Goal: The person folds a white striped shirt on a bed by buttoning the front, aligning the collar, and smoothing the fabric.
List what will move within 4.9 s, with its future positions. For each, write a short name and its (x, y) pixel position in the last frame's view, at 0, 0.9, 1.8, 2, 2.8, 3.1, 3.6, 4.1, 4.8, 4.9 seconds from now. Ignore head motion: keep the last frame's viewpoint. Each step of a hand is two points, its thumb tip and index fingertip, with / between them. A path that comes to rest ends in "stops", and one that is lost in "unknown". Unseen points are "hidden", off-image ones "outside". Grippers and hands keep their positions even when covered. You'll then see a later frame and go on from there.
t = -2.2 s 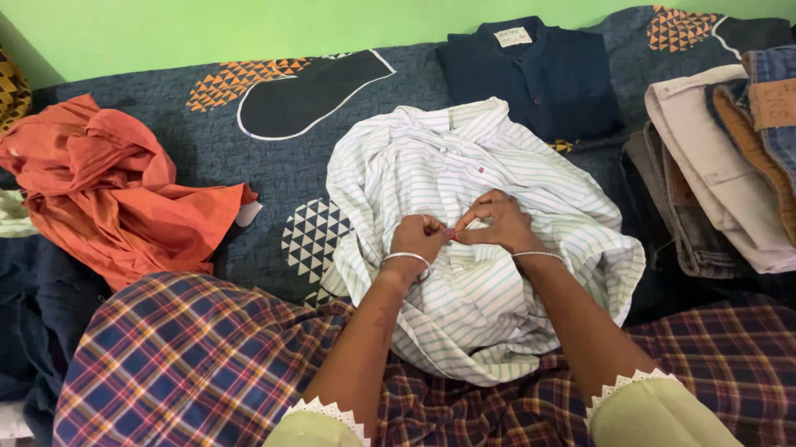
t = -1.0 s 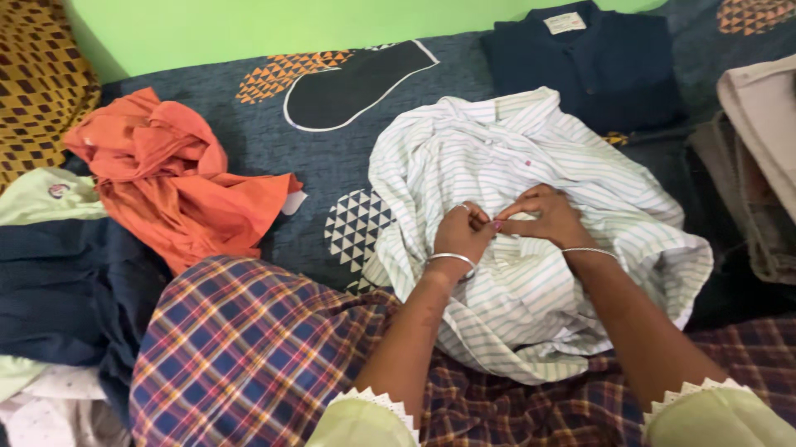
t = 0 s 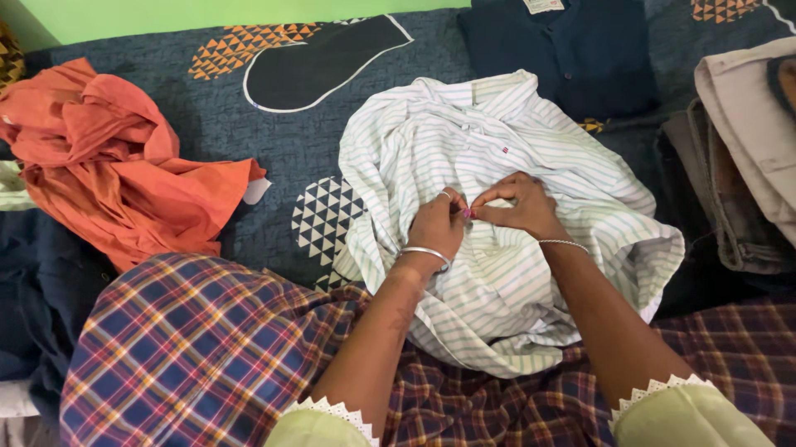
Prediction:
white striped shirt: (495, 216) (484, 202) stops
left hand: (463, 212)/(460, 207) (488, 217)/(482, 155) (466, 222)/(463, 208) (450, 219)/(461, 215) (471, 206)/(458, 202) (472, 208)/(460, 203) (471, 205)/(462, 202) stops
right hand: (475, 217)/(478, 204) (492, 165)/(492, 151) (486, 219)/(489, 202) (480, 216)/(483, 206) (486, 209)/(486, 203) (486, 212)/(487, 205) stops

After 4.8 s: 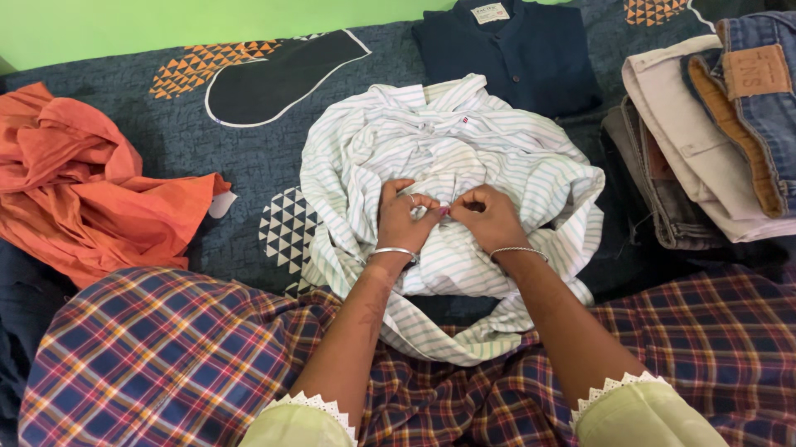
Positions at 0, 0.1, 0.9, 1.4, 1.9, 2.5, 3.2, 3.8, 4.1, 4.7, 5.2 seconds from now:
white striped shirt: (449, 204) (449, 204) (449, 205) (449, 206) (446, 211) (452, 221) (455, 237) (452, 231) (450, 232) (449, 244) (456, 236)
left hand: (440, 211)/(435, 205) (442, 211)/(435, 205) (439, 221)/(434, 215) (442, 217)/(439, 209) (476, 306)/(444, 262) (396, 187)/(407, 154) (397, 254)/(387, 208) (453, 307)/(433, 316) (469, 281)/(441, 281) (464, 262)/(455, 247) (470, 256)/(448, 248)
right hand: (454, 212)/(458, 208) (454, 212)/(459, 207) (450, 224)/(454, 218) (452, 221)/(451, 212) (463, 210)/(455, 198) (512, 228)/(522, 188) (520, 368)/(500, 362) (458, 271)/(455, 267) (467, 274)/(464, 261) (489, 246)/(489, 232) (487, 241)/(485, 231)

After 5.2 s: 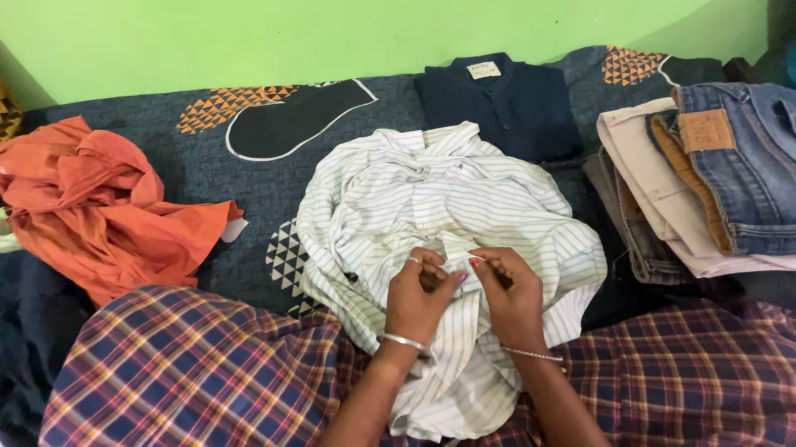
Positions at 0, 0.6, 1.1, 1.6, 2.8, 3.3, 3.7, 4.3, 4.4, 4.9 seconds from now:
left hand: (463, 275)/(443, 269) (448, 264)/(446, 267) (449, 269)/(447, 270) (450, 268)/(447, 274) (454, 273)/(452, 273) (455, 275)/(454, 276) (452, 271)/(448, 272) stops
right hand: (477, 264)/(475, 255) (460, 270)/(463, 266) (461, 271)/(464, 267) (463, 273)/(465, 271) (465, 272)/(467, 272) (464, 272)/(466, 271) (464, 274)/(461, 271) (463, 274)/(460, 271) (461, 276)/(459, 269) (462, 281)/(457, 268)

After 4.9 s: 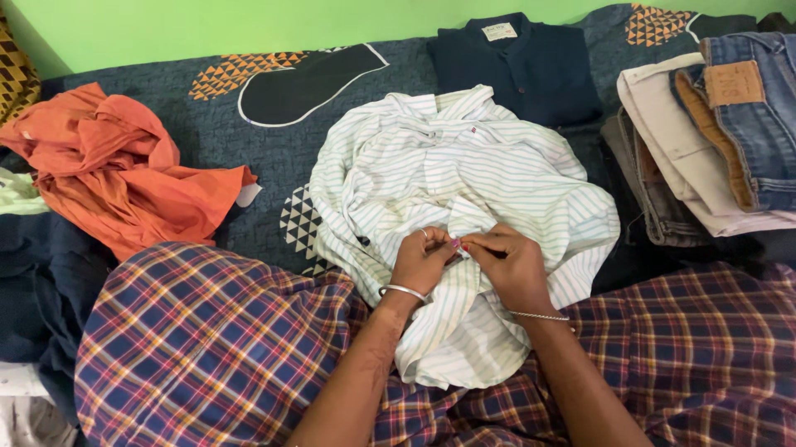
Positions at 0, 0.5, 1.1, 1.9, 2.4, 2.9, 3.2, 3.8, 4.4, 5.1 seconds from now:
white striped shirt: (461, 223) (459, 226) (461, 240) (465, 255) (456, 255) (479, 265) (534, 266) (485, 243) (466, 213) (467, 231)
left hand: (456, 244)/(455, 248) (455, 241)/(453, 245) (451, 242)/(439, 199) (440, 246)/(438, 248) (408, 197)/(392, 185) (413, 188)/(388, 166) (460, 108)/outside (444, 9)/outside (420, 244)/(438, 191) (446, 305)/(445, 252)
right hand: (469, 249)/(465, 235) (478, 239)/(478, 230) (465, 312)/(463, 307) (482, 291)/(483, 284) (465, 206)/(488, 148) (570, 205)/(570, 192) outside (771, 83)/(718, 60) (462, 229)/(484, 196) (480, 281)/(461, 234)

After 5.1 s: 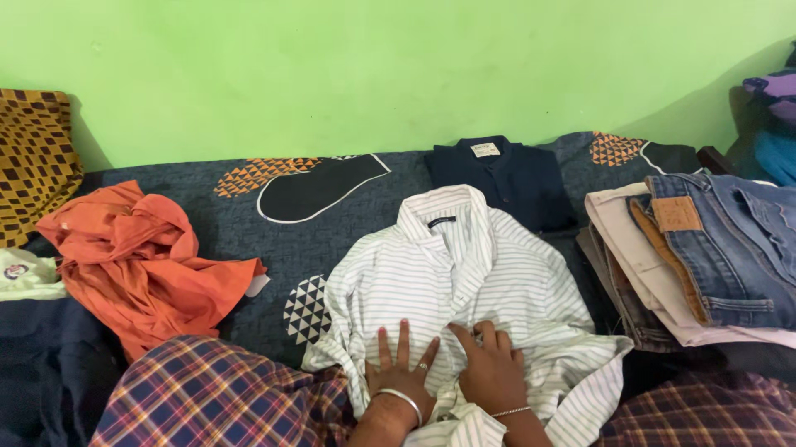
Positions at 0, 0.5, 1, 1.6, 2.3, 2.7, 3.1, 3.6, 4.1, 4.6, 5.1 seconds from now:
white striped shirt: (458, 320) (457, 306) (450, 304) (448, 318) (448, 311) (451, 313) stops
left hand: (438, 395)/(437, 340) (442, 265)/(437, 262) (442, 259)/(435, 255) (437, 276)/(432, 272) (443, 267)/(442, 265) (443, 275)/(441, 269) (439, 275)/(440, 269) (445, 273)/(442, 272) (446, 264)/(440, 266) (442, 263)/(436, 262) (441, 270)/(434, 268)
right hand: (470, 371)/(452, 323) (478, 256)/(481, 255) (473, 253)/(471, 263) (456, 265)/(461, 265) (457, 269)/(457, 266) (458, 272)/(454, 270) (455, 270)/(453, 275) (450, 278)/(451, 272) (447, 274)/(449, 268) (445, 274)/(447, 268) (443, 279)/(451, 276)

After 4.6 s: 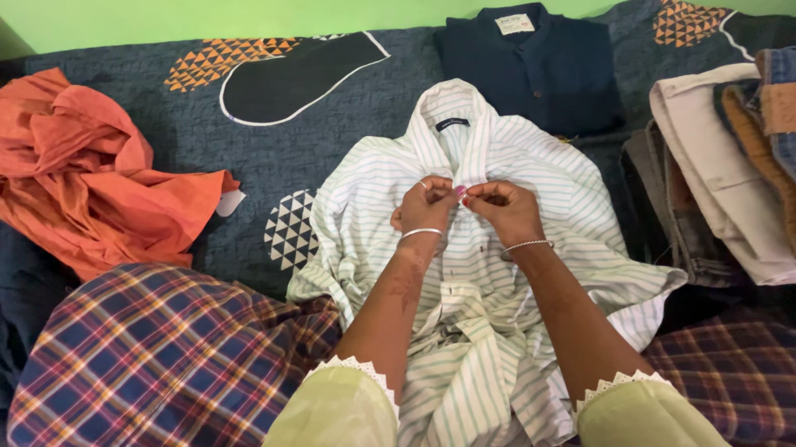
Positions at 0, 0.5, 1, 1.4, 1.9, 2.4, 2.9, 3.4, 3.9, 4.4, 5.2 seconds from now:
right hand: (467, 202)/(469, 194) (464, 208)/(473, 205) (468, 204)/(469, 196) (470, 194)/(472, 201) stops

